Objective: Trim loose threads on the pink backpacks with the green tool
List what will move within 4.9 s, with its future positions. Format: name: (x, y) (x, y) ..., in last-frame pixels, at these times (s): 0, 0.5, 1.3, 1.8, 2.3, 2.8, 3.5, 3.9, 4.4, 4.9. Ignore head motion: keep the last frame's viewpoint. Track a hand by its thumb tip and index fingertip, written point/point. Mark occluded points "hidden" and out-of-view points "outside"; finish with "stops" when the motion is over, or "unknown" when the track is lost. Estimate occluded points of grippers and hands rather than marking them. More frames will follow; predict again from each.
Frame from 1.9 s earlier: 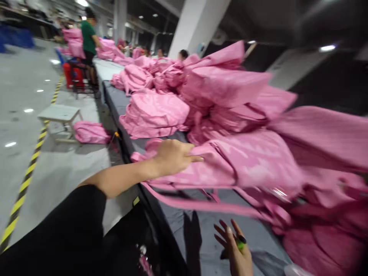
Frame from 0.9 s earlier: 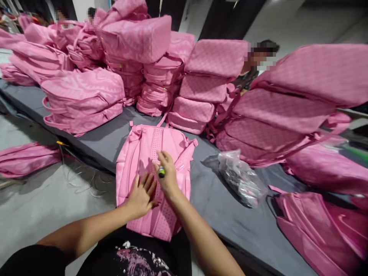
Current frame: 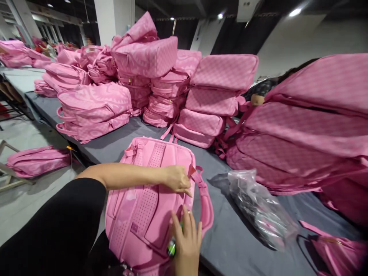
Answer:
pink patterned backpack: (152, 203) (156, 203) (154, 190) (156, 182) (156, 184) (153, 195) (174, 226) (176, 213) (177, 215) (176, 210)
green pen-shaped trimming tool: (174, 242) (173, 235) (212, 222) (203, 217) (203, 216) (194, 214) (204, 222) (200, 217) (200, 219) (206, 194)
left hand: (191, 196)/(182, 186) (190, 206)/(183, 196) (174, 199)/(174, 191) (181, 194)/(175, 195) (180, 192)/(175, 194) (174, 196)/(173, 186) (179, 193)/(174, 187) (181, 182)/(188, 180) (183, 185)/(212, 174) (186, 185)/(209, 171)
right hand: (176, 227)/(171, 209) (166, 238)/(176, 222) (196, 206)/(199, 208) (188, 205)/(190, 204) (188, 203)/(189, 204) (186, 202)/(185, 204) (195, 212)/(193, 203) (187, 213)/(188, 200) (187, 210)/(187, 196) (190, 191)/(205, 182)

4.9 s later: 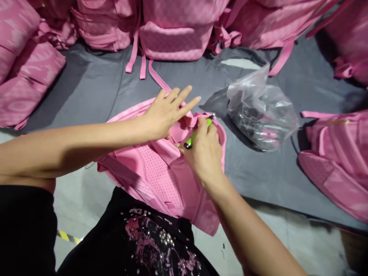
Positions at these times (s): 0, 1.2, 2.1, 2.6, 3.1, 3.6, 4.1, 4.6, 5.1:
pink patterned backpack: (164, 165) (169, 168) (163, 156) (155, 180) (146, 172) (146, 168) (145, 168) (146, 167) (145, 173)
green pen-shaped trimming tool: (198, 133) (195, 132) (194, 131) (174, 145) (171, 167) (165, 164) stops
left hand: (171, 131)/(200, 99) (169, 129)/(193, 101) (176, 127)/(205, 109) (154, 143)/(172, 114) (153, 133)/(170, 112) (157, 131)/(173, 111) (157, 131)/(172, 111) (157, 130)/(171, 112) (138, 137)/(157, 98)
right hand: (176, 137)/(195, 118) (181, 141)/(196, 115) (180, 140)/(196, 114) (169, 152)/(173, 121) (163, 166)/(161, 159) (170, 165)/(155, 157) (170, 161)/(154, 156) (166, 158)/(155, 154) (159, 158)/(151, 152)

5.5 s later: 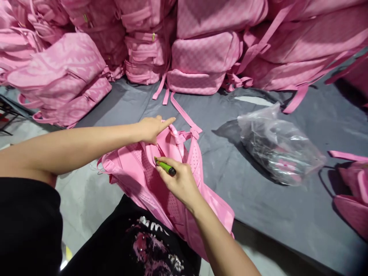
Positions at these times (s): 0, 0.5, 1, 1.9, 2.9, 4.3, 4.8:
pink patterned backpack: (167, 184) (169, 188) (167, 186) (164, 176) (154, 175) (162, 177) (160, 179)
green pen-shaped trimming tool: (165, 166) (167, 158) (169, 160) (163, 152) (204, 158) (342, 152) (301, 166)
left hand: (156, 142)/(175, 117) (155, 137)/(181, 122) (155, 136)/(179, 123) (156, 136)/(181, 122) (157, 128)/(177, 121) stops
right hand: (158, 165)/(154, 158) (166, 160)/(160, 150) (166, 159)/(160, 150) (160, 152)/(159, 145) (205, 153)/(202, 150) (334, 151)/(340, 137) (237, 165)/(238, 158)

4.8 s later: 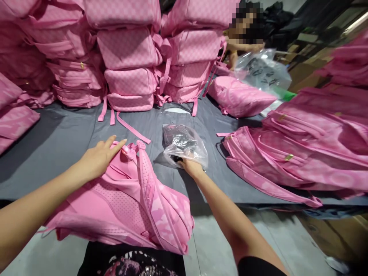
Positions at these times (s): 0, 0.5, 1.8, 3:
pink patterned backpack: (124, 205) (125, 207) (118, 211) (120, 204)
green pen-shaped trimming tool: (206, 150) (199, 161) (130, 175) (167, 176)
small black tag: hidden (175, 153) (120, 174) hidden
left hand: (104, 156)/(125, 142) (107, 156)/(125, 142) (96, 178)/(89, 154) (96, 171)/(93, 157)
right hand: (180, 161)/(179, 156) (182, 157)/(178, 153) (131, 174)/(126, 176) (141, 183)/(139, 186)

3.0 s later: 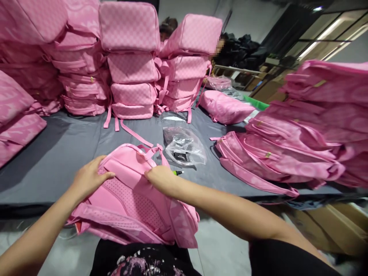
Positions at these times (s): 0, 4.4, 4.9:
pink patterned backpack: (135, 199) (200, 148) (200, 148)
pink patterned backpack: (13, 103) outside hidden
left hand: (112, 171)/(107, 158) (7, 134)/outside outside

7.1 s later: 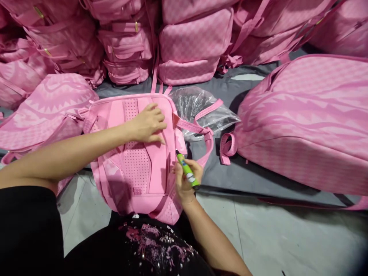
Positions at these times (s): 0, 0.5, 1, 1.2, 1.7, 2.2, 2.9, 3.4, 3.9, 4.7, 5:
pink patterned backpack: (135, 157) (132, 149) (134, 149) (133, 150) (133, 167) (148, 209) (161, 198) (159, 182) (157, 177) (157, 173) (155, 173)
green pen-shaped trimming tool: (187, 170) (186, 153) (188, 151) (187, 152) (179, 147) (190, 194) (173, 188) (187, 166) (178, 158) (176, 157) (173, 156)
left hand: (163, 140)/(157, 126) (166, 149)/(161, 145) (166, 146)/(162, 145) (166, 148)/(162, 144) (154, 147)/(154, 139) (152, 173)/(151, 170) (157, 143)/(171, 111) (160, 142)/(178, 117) (161, 141)/(181, 117) (161, 137)/(173, 116) (162, 137)/(172, 116)
right hand: (175, 165)/(180, 160) (175, 148)/(178, 148) (175, 147)/(177, 147) (174, 147)/(176, 147) (168, 147)/(168, 149) (177, 189)/(159, 184) (163, 183)/(157, 176) (173, 163)/(172, 154) (168, 162)/(162, 154) (168, 159)/(163, 153) (167, 157)/(163, 153)

